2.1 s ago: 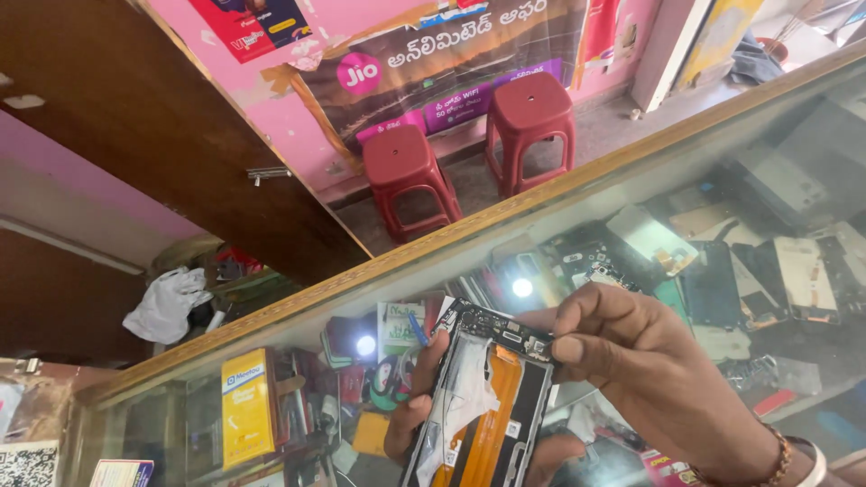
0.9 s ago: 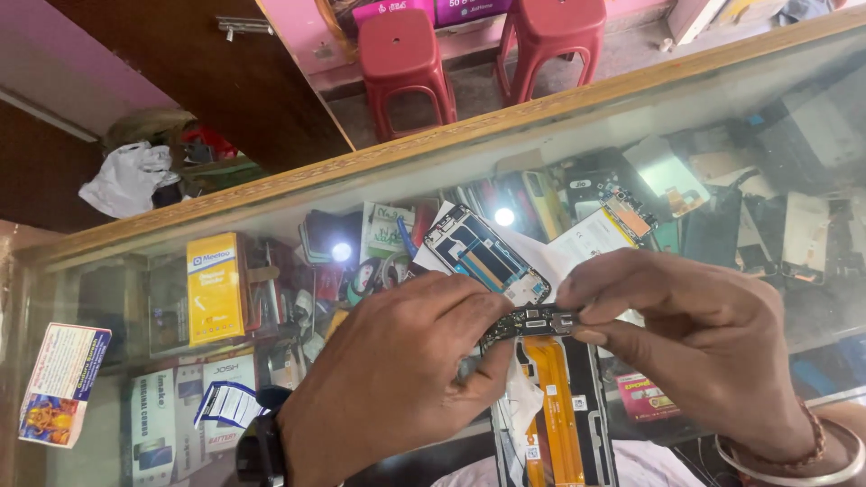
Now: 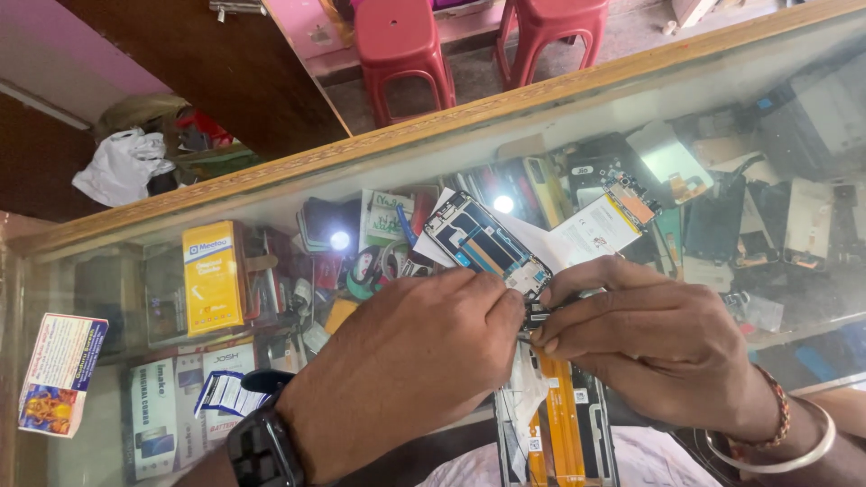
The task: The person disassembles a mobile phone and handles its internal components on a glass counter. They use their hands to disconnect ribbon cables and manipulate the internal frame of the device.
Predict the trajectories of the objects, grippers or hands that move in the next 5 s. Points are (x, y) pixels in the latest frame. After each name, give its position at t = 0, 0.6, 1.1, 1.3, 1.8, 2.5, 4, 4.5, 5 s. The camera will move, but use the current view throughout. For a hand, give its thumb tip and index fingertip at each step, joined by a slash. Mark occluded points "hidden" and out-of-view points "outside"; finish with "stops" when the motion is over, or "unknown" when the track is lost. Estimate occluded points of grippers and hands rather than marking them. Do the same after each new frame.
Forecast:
opened phone with orange ribbon cable: (555, 409) (561, 411) (567, 392) (574, 390) (578, 379) (577, 383) (560, 377) (556, 367) (562, 377)
left hand: (494, 345)/(486, 327) (501, 341)/(493, 318) (498, 344)/(488, 324) (501, 341)/(509, 308) (531, 351)/(508, 342) (520, 361)/(508, 346) (507, 352)/(487, 321) (513, 315)/(524, 280) (522, 334)/(533, 299)
right hand: (575, 353)/(559, 346) (581, 355)/(578, 341) (605, 312)/(611, 292) (598, 289)/(592, 273) (591, 282)/(584, 272) (582, 272)/(580, 267) (562, 289)/(555, 270) (579, 261)/(570, 244) (581, 301)/(576, 268)

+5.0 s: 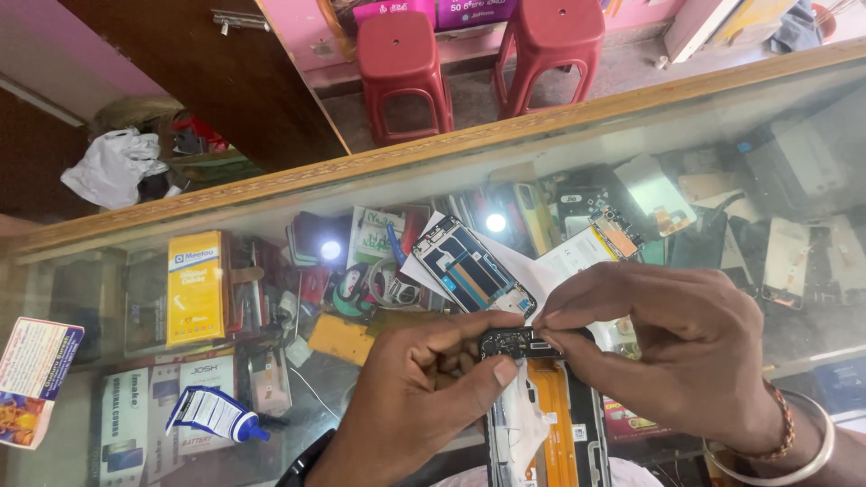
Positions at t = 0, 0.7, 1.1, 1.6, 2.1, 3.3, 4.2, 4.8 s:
left hand: (509, 369)/(521, 333) (519, 387)/(529, 339) (531, 389)/(513, 334) (522, 372)/(514, 333) (525, 378)/(513, 337) (526, 375)/(512, 335) (529, 377)/(514, 333) (530, 388)/(518, 342)
right hand: (567, 340)/(562, 308) (560, 316)/(553, 296) (564, 363)/(575, 347) (607, 383)/(567, 347) (590, 382)/(571, 331) (577, 379)/(543, 341) (564, 359)/(548, 348) (591, 382)/(573, 351)

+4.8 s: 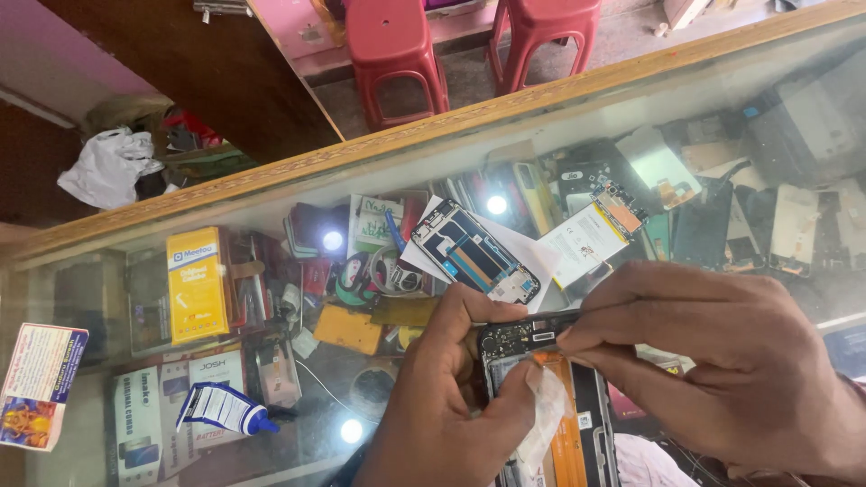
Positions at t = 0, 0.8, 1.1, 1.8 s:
opened phone with orange ribbon cable: (551, 409) (562, 414) (567, 416) (551, 418)
right hand: (599, 366)/(580, 334) (608, 354)/(580, 330) (596, 341)/(577, 336) (594, 382)/(541, 327)

